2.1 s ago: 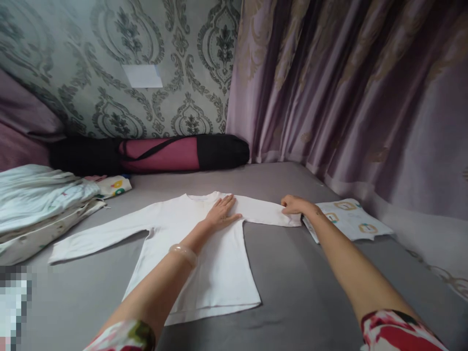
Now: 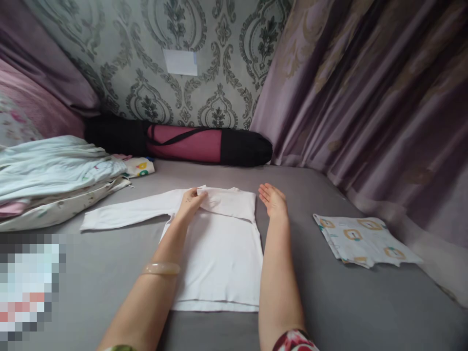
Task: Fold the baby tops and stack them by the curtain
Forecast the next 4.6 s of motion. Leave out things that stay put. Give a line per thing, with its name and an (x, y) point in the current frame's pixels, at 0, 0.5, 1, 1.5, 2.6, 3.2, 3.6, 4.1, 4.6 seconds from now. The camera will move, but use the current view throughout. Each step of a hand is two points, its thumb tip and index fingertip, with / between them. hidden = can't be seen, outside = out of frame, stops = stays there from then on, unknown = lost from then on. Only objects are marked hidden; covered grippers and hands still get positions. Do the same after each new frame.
left hand: (209, 193)/(207, 194) (200, 194)/(198, 187) (196, 199)/(202, 194) (194, 203)/(202, 196) (196, 196)/(192, 196) (199, 194)/(198, 191) (215, 202)/(212, 194) (213, 202)/(206, 192) (203, 206)/(202, 196)
right hand: (266, 185)/(263, 184) (241, 194)/(242, 188) (230, 198)/(241, 192) (230, 198)/(241, 192) (203, 209)/(202, 207) (206, 206)/(206, 207) (216, 214)/(223, 199) (238, 207)/(247, 196) (240, 206)/(251, 197)

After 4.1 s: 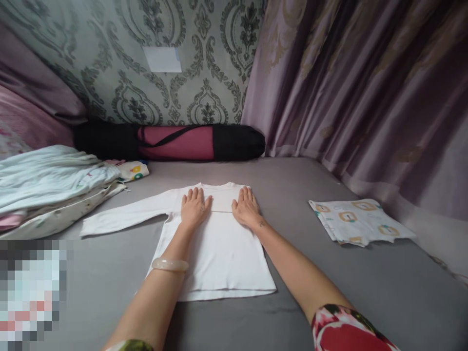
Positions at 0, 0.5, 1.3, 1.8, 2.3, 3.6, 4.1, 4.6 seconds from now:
white long-sleeved baby top: (214, 233) (214, 233) (210, 233) (203, 234) (188, 237) (210, 235) stops
left hand: (210, 198)/(202, 190) (200, 203)/(198, 194) (104, 220)/(100, 214) (92, 187)/(91, 184) (104, 168)/(106, 168) (185, 199)/(186, 192) (186, 200)/(186, 191) (189, 200)/(187, 192)
right hand: (235, 201)/(243, 190) (236, 200)/(247, 190) (182, 204)/(182, 196) (167, 206)/(176, 192) (160, 213)/(174, 189) (238, 176)/(223, 186) (229, 195)/(227, 189) (239, 197)/(236, 193)

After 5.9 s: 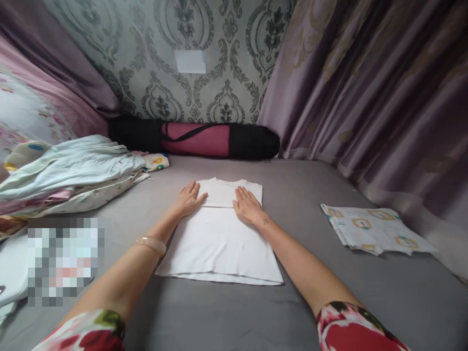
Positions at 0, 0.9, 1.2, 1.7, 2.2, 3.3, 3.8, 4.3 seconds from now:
left hand: (206, 195)/(199, 184) (216, 192)/(216, 186) (215, 193)/(205, 183) (211, 196)/(205, 183) (210, 206)/(209, 192) (222, 230)/(220, 215) (206, 267)/(210, 231) (168, 287)/(186, 267)
right hand: (234, 202)/(237, 190) (216, 200)/(217, 189) (229, 198)/(233, 187) (244, 197)/(250, 187) (238, 209)/(239, 194) (220, 221)/(222, 207) (221, 284)/(205, 265) (269, 343)/(244, 326)

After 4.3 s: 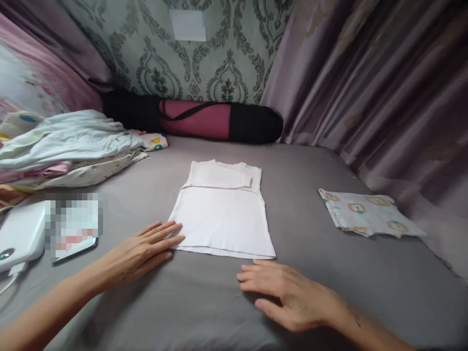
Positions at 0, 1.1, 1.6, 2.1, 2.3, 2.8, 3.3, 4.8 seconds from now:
white long-sleeved baby top: (223, 203) (223, 199) (225, 185) (228, 179) (229, 180) (229, 179) (224, 178) (224, 178)
left hand: (168, 255)/(186, 240) (167, 217)/(175, 213) (188, 167)/(190, 171) (194, 162)/(196, 163) (197, 162)/(198, 163) (197, 164)/(193, 164) (223, 175)/(223, 165) (203, 177)/(200, 168)
right hand: (259, 302)/(238, 288) (277, 234)/(270, 234) (271, 180)/(268, 179) (266, 172)/(265, 170) (265, 173)/(263, 172) (263, 174)/(264, 174) (236, 173)/(234, 165) (250, 180)/(258, 171)

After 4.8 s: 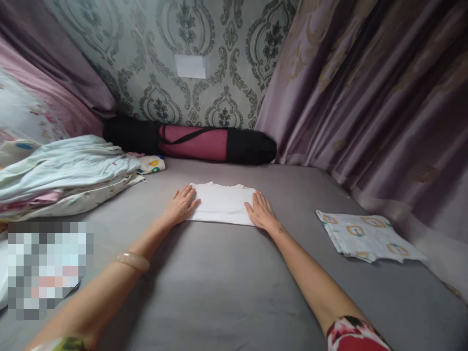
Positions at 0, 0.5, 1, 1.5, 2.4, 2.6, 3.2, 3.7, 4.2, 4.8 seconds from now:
left hand: (199, 200)/(196, 191) (196, 202)/(197, 194) (196, 202)/(196, 194) (192, 198)/(194, 193) (185, 197)/(190, 195) (184, 197)/(190, 195) (181, 196)/(187, 193) (178, 190)/(186, 194) (178, 190)/(185, 193) (220, 200)/(221, 191)

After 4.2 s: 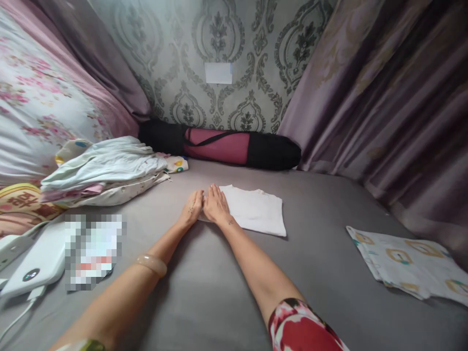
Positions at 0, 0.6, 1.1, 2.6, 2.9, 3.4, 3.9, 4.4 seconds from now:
white long-sleeved baby top: (243, 209) (243, 209) (243, 209) (245, 204) (259, 191) (253, 239) stops
left hand: (200, 191)/(206, 195) (240, 204)/(240, 195) (232, 203)/(232, 194) (225, 186)/(220, 186) (230, 172)/(226, 171) (208, 251)/(222, 252) (245, 243)/(251, 226) (251, 233)/(248, 218)
right hand: (206, 197)/(211, 187) (243, 205)/(244, 194) (250, 207)/(252, 196) (278, 199)/(280, 199) (302, 191)/(300, 190) (311, 268)/(295, 265) (263, 245)/(258, 226) (254, 236)/(251, 219)

